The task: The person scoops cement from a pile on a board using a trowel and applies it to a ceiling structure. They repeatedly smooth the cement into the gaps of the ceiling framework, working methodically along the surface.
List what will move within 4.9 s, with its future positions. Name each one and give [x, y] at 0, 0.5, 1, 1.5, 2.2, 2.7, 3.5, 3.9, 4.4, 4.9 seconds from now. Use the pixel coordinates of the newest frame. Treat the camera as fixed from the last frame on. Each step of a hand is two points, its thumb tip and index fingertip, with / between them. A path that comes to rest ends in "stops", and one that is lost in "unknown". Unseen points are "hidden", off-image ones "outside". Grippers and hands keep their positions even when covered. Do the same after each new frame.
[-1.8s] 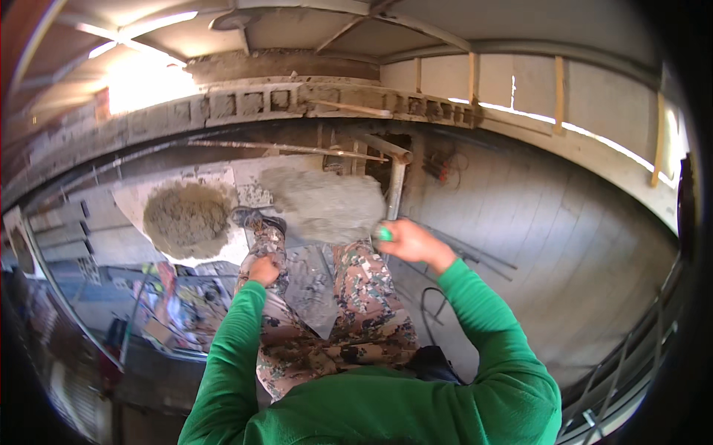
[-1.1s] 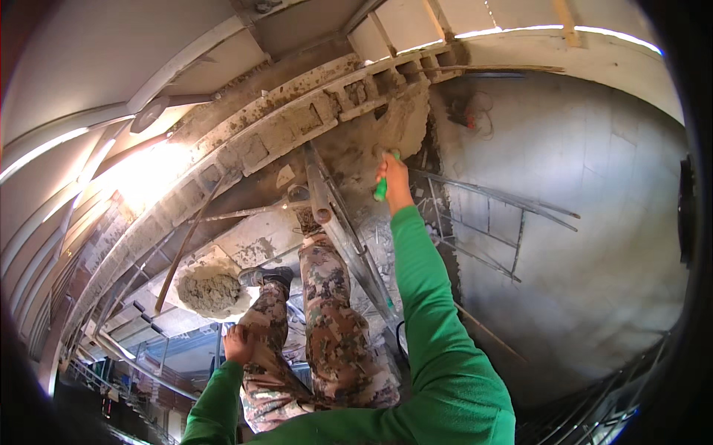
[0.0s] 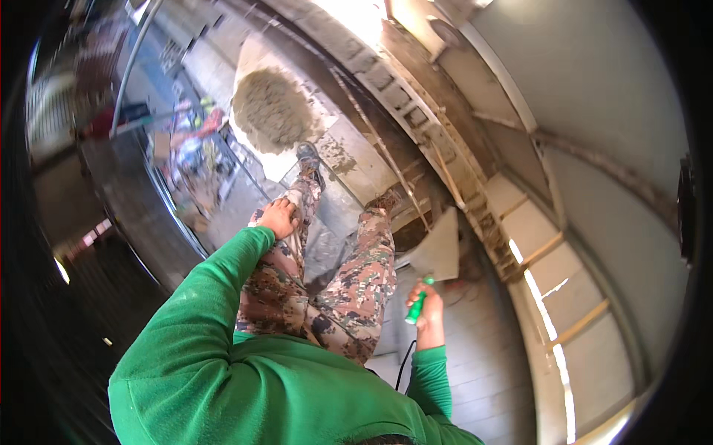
green-handled trowel: [436, 260] [331, 124] [298, 131] [312, 107] [304, 110] [317, 138] [443, 289] [486, 278] [479, 262] [462, 275]
left hand: [297, 220]/[294, 207] [300, 238]/[296, 228] [283, 234]/[283, 226] [283, 231]/[284, 225] [281, 234]/[280, 228] [282, 228]/[280, 222] [397, 223]/[400, 211] [450, 240]/[450, 232] [446, 240]/[448, 233] [443, 241]/[445, 233]
right hand: [423, 283]/[421, 280] [328, 142]/[328, 150] [295, 133]/[297, 136] [313, 131]/[318, 130] [302, 114]/[308, 116] [325, 157]/[329, 159] [428, 290]/[426, 293] [481, 276]/[478, 278] [474, 255]/[472, 255] [449, 271]/[447, 272]

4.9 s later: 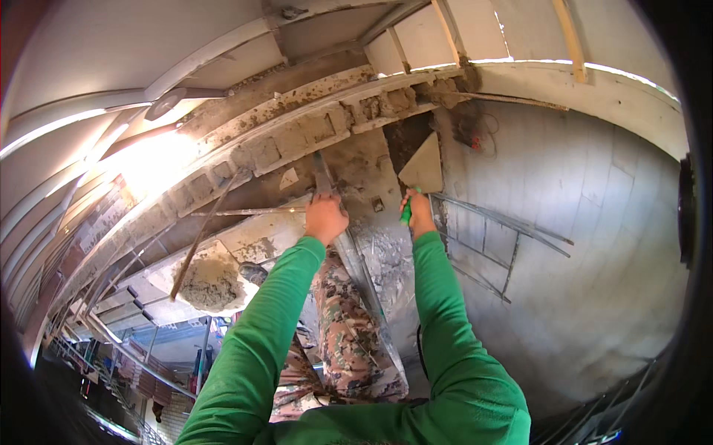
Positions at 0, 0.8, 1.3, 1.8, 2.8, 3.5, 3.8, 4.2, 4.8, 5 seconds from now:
green-handled trowel: [420, 174] [438, 108] [447, 120] [461, 112] [376, 152] [366, 153] [392, 142] [370, 221] [222, 291] [249, 289]
left hand: [342, 210]/[336, 201] [334, 210]/[330, 203] [328, 214]/[326, 206] [329, 211]/[328, 204] [333, 209]/[329, 204] [338, 208]/[333, 203] [347, 198]/[337, 193] [292, 265]/[285, 264] [296, 290]/[295, 282] [250, 297]/[245, 287]
right hand: [408, 190]/[406, 195] [447, 100]/[442, 101] [442, 126]/[447, 132] [453, 121]/[458, 126] [364, 173]/[369, 175] [365, 175]/[371, 177] [386, 177]/[392, 177] [403, 256]/[409, 248] [232, 290]/[227, 281] [245, 282]/[245, 273]

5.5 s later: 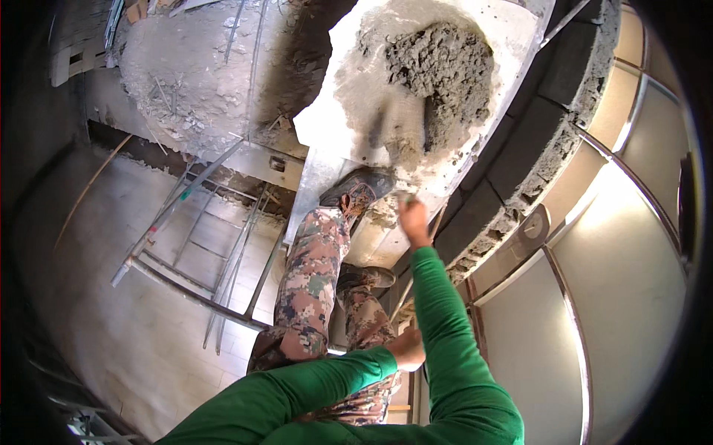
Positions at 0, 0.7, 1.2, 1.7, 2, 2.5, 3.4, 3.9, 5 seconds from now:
green-handled trowel: [405, 161] [510, 95] [483, 132] [430, 196] [424, 133] [445, 143] [416, 313] [357, 373] [363, 323]
left hand: [425, 354]/[431, 346] [418, 357]/[418, 353] [408, 360]/[409, 353] [403, 362]/[408, 353] [382, 363]/[388, 359] [358, 347]/[358, 345] [301, 289]/[300, 279] [365, 334]/[369, 324] [387, 355]/[393, 353]
right hand: [396, 188]/[402, 196] [499, 134]/[503, 138] [477, 163]/[483, 163] [407, 217]/[409, 219] [418, 135]/[416, 142] [437, 151]/[436, 154] [394, 332]/[395, 325] [341, 381]/[336, 380] [373, 319]/[370, 315]

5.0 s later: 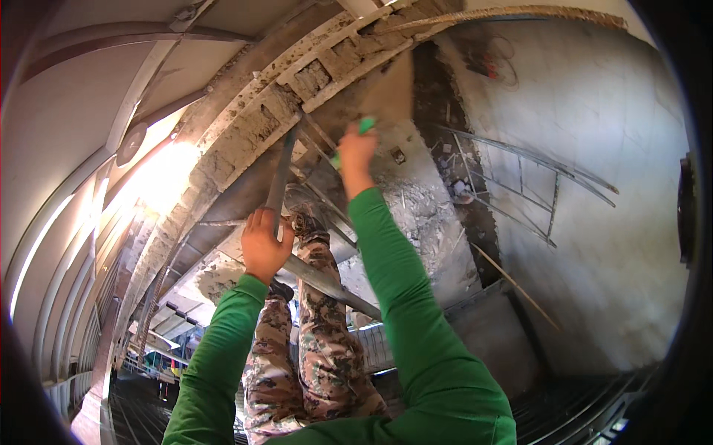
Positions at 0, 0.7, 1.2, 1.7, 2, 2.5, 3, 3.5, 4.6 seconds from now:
green-handled trowel: [385, 102] [428, 58] [399, 78] [421, 66] [376, 108] [410, 77] [438, 64] [432, 46] [349, 118]
right hand: [351, 118]/[354, 122] [417, 78]/[428, 79] [374, 100]/[385, 100] [402, 98]/[411, 99] [355, 138]/[357, 145] [411, 109]/[420, 109] [431, 101]/[435, 106] [435, 80]/[440, 83] [352, 151]/[362, 153]

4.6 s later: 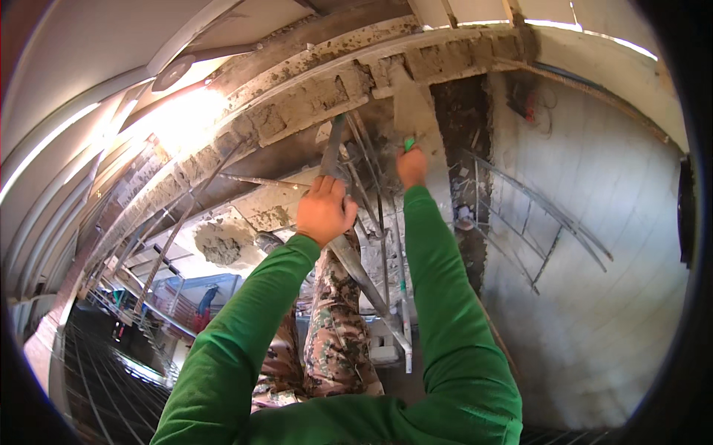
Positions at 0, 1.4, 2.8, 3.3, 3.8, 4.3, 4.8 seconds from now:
green-handled trowel: [410, 116] [214, 204] [199, 254] [173, 180] [205, 174] [209, 177] [231, 168]
left hand: [349, 198]/[342, 191] [274, 275]/[279, 269] [314, 287]/[318, 283] [308, 286]/[308, 283] [306, 286]/[307, 283] [308, 289]/[308, 287] [309, 290]/[308, 289]
right hand: [404, 146]/[412, 151] [230, 210]/[229, 202] [215, 267]/[215, 266] [195, 195]/[194, 187] [219, 189]/[229, 185] [218, 182]/[226, 185] [243, 179]/[251, 184]

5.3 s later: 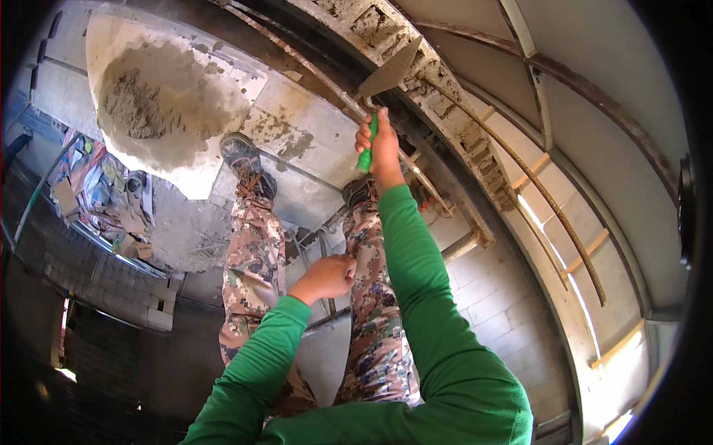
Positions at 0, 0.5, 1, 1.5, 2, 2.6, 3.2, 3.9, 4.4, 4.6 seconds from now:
green-handled trowel: [381, 81] [425, 77] [300, 91] [147, 68] [166, 85] [168, 98] outside outside outside outside
left hand: [347, 277]/[348, 274] [351, 275]/[350, 273] [366, 276]/[369, 269] [360, 269]/[368, 262] [352, 274]/[360, 266] [348, 270]/[359, 253] [355, 272]/[358, 268] [354, 270]/[355, 266] [348, 271]/[349, 265] [349, 269]/[350, 263]
right hand: [387, 109]/[369, 121] [437, 98]/[421, 103] [314, 129]/[318, 140] [170, 65]/[174, 59] [180, 89]/[201, 98] [186, 113]/[198, 111] [293, 86]/[315, 83] [265, 16]/[278, 13] outside [280, 2]/[274, 16]

